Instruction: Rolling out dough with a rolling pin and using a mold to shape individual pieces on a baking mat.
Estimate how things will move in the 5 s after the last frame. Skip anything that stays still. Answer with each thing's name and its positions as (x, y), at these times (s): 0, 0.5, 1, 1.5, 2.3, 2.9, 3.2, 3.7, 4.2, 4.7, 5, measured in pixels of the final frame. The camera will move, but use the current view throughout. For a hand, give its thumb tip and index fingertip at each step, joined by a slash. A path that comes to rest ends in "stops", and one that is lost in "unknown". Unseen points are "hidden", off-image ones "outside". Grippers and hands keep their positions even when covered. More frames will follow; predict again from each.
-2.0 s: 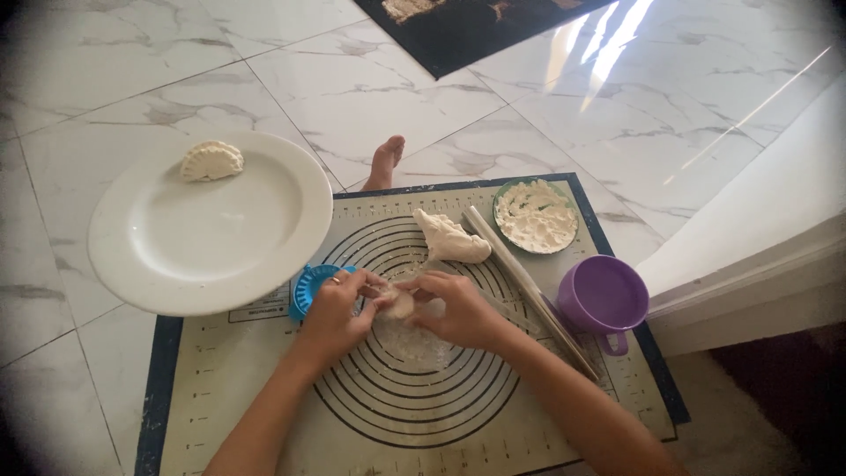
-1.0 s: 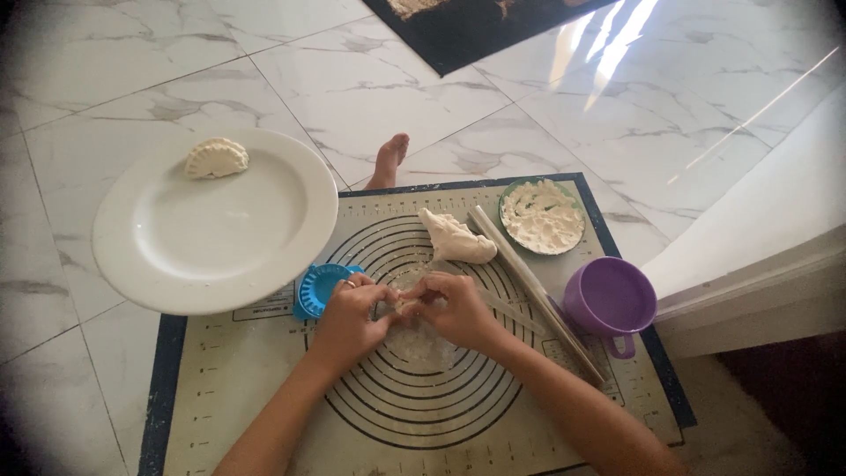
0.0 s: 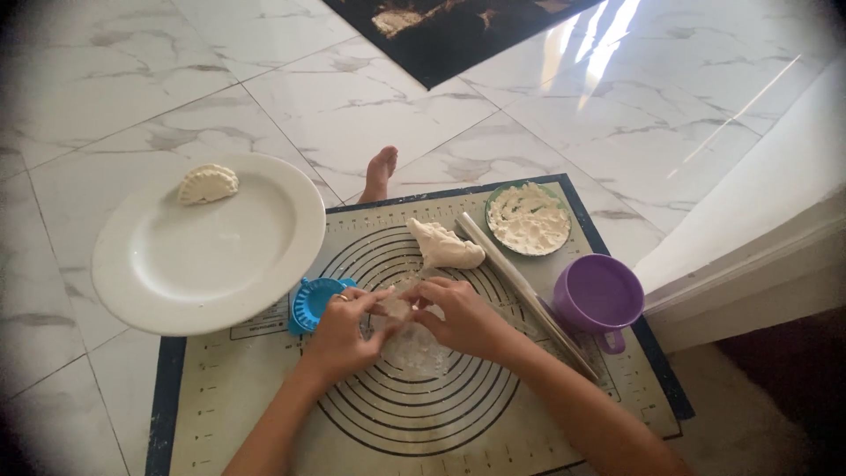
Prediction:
left hand: (399, 327)/(393, 296) (403, 319)/(391, 321) (402, 328)/(392, 311) (400, 337)/(400, 302) (401, 320)/(397, 299) (399, 322)/(399, 315) (398, 316)/(400, 312) (395, 314)/(396, 283) (402, 329)/(402, 311) (403, 310)/(401, 299) (402, 308)/(384, 295)
right hand: (410, 316)/(405, 299) (396, 320)/(400, 320) (418, 334)/(408, 317) (411, 321)/(413, 307) (415, 335)/(411, 306) (404, 320)/(407, 310) (407, 315)/(412, 313) (407, 316)/(401, 296) (406, 312)/(408, 303) (407, 305)/(405, 301) (403, 319)/(404, 293)

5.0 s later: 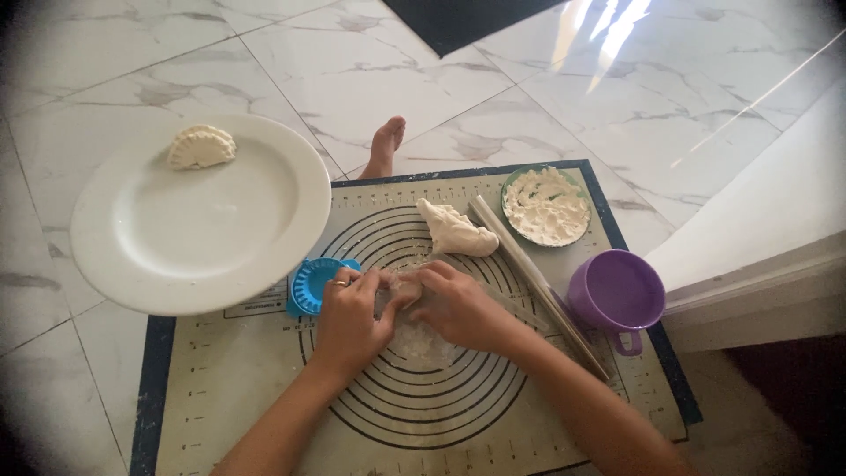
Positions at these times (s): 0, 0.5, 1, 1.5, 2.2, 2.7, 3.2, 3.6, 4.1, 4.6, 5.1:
small dough piece: (407, 290) (410, 300) (408, 300) (409, 298) (406, 298) (405, 298) (404, 295) (407, 303) (404, 300) (408, 305) (404, 310)
left hand: (407, 300)/(389, 285) (398, 310)/(400, 284) (408, 305)/(401, 295) (403, 300)/(402, 299) (398, 326)/(401, 289) (401, 306)/(397, 302) (392, 303)/(391, 269) (404, 317)/(399, 286) (398, 316)/(400, 292) (399, 324)/(401, 292) (394, 323)/(393, 312)
right hand: (410, 312)/(411, 285) (411, 316)/(410, 286) (407, 308)/(411, 293) (410, 299)/(411, 293) (409, 309)/(412, 284) (405, 306)/(412, 305) (408, 311)/(410, 288) (408, 312)/(412, 294) (405, 309)/(415, 303) (413, 318)/(417, 294) (409, 313)/(415, 308)

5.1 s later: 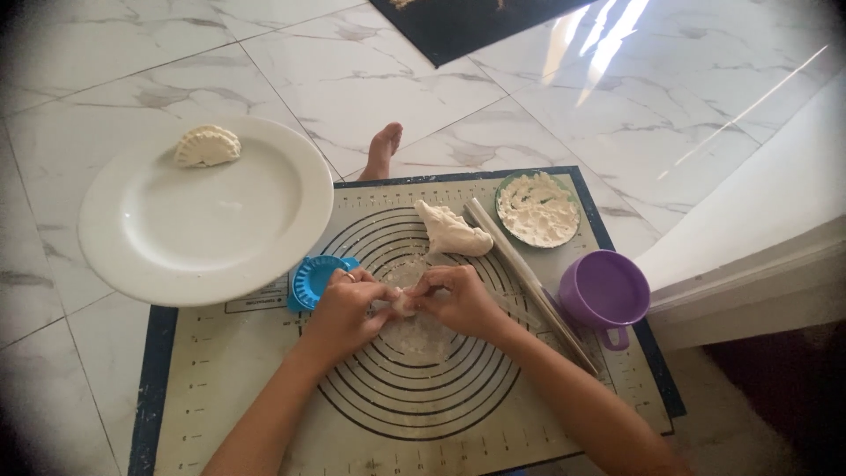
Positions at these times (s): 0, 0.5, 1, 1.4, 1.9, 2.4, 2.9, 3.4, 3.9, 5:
left hand: (393, 316)/(392, 305) (391, 310)/(393, 280) (394, 312)/(398, 276) (396, 312)/(396, 271) (403, 323)/(392, 300) (408, 297)/(402, 304) (406, 324)/(397, 284) (397, 311)/(399, 278) (403, 298)/(402, 289) (394, 299)/(395, 286)
right hand: (408, 305)/(414, 301) (412, 305)/(412, 285) (408, 299)/(411, 294) (410, 308)/(410, 291) (409, 313)/(413, 292) (412, 298)/(413, 299) (411, 306)/(413, 290) (418, 308)/(416, 283) (409, 296)/(414, 289) (407, 294)/(408, 288)

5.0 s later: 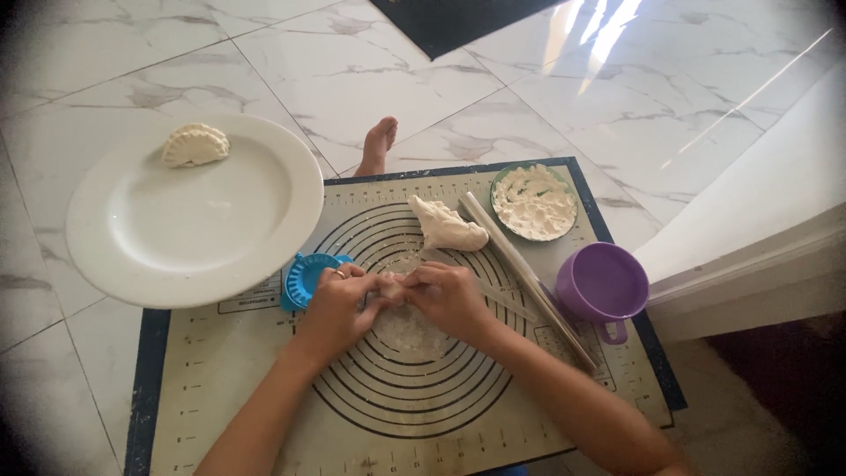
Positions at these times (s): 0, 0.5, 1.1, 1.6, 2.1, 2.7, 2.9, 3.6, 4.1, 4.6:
small dough piece: (393, 288) (394, 290) (395, 292) (395, 295) (394, 294) (395, 299) (393, 299) (395, 301) (395, 303) (389, 311)
left hand: (389, 300)/(389, 287) (392, 303)/(391, 268) (380, 309)/(391, 266) (390, 307)/(392, 270) (385, 305)/(389, 268) (389, 308)/(392, 272) (387, 309)/(392, 269) (397, 315)/(389, 296) (391, 317)/(388, 293) (388, 320)/(387, 267)
right hand: (400, 294)/(402, 288) (400, 294)/(404, 277) (401, 301)/(405, 299) (400, 305)/(397, 296) (400, 310)/(399, 286) (402, 304)/(400, 305) (406, 304)/(403, 297) (401, 299)/(402, 295) (411, 307)/(403, 298) (397, 319)/(395, 306)

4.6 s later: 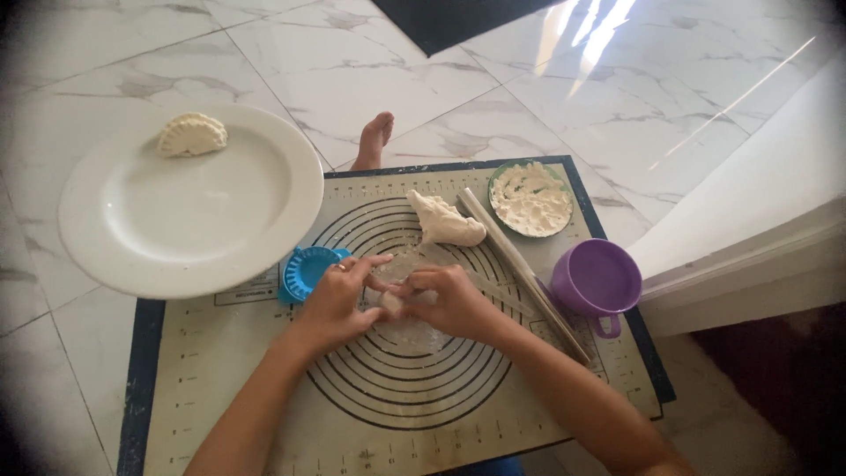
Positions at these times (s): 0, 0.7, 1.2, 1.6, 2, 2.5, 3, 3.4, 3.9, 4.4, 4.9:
small dough piece: (391, 305) hidden hidden hidden (394, 319) (396, 323) (401, 329) (401, 329) (407, 339) (404, 335) (402, 322)
metal rolling pin: (526, 276) (526, 276) (526, 276) (526, 276) (517, 277) (508, 275) (457, 301) (413, 339) (409, 322) (405, 311) (408, 331)
left hand: (389, 315)/(389, 262) (341, 303)/(348, 293) (331, 291)/(343, 291) (348, 290)/(352, 285) (399, 302)/(396, 289) (412, 327)/(399, 309) (424, 341)/(399, 336) (401, 307)/(360, 261) (398, 269)/(349, 224) (406, 303)/(372, 256) (398, 310)/(347, 283)
right hand: (400, 313)/(398, 300) (348, 250)/(369, 201) (335, 273)/(359, 215) (362, 269)/(373, 215) (490, 273)/(513, 257) (501, 275)/(507, 252) (449, 311)/(447, 291) (415, 359)/(408, 335) (409, 294)/(420, 234) (414, 293)/(423, 233) (416, 310)/(426, 249)

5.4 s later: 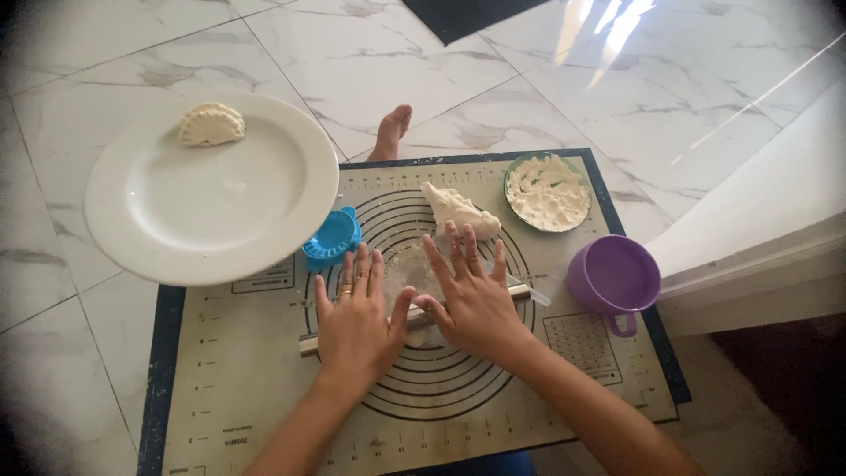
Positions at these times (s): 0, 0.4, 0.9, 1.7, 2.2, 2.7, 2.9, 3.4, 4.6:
metal rolling pin: (415, 317) (411, 308) (415, 335) (410, 316) (412, 326) (416, 331) (416, 320) (419, 332) (412, 331)
left hand: (414, 290)/(379, 255) (406, 278)/(376, 243) (407, 322)/(362, 275) (415, 298)/(359, 241) (422, 320)/(362, 259) (424, 333)/(367, 267) (421, 298)/(361, 242) (422, 327)/(367, 265) (424, 332)/(369, 269)
right hand: (415, 297)/(425, 241) (409, 275)/(418, 220) (428, 312)/(439, 258) (416, 281)/(434, 226) (427, 304)/(446, 250) (431, 317)/(452, 260) (421, 286)/(444, 230) (427, 308)/(448, 252) (422, 308)/(446, 252)

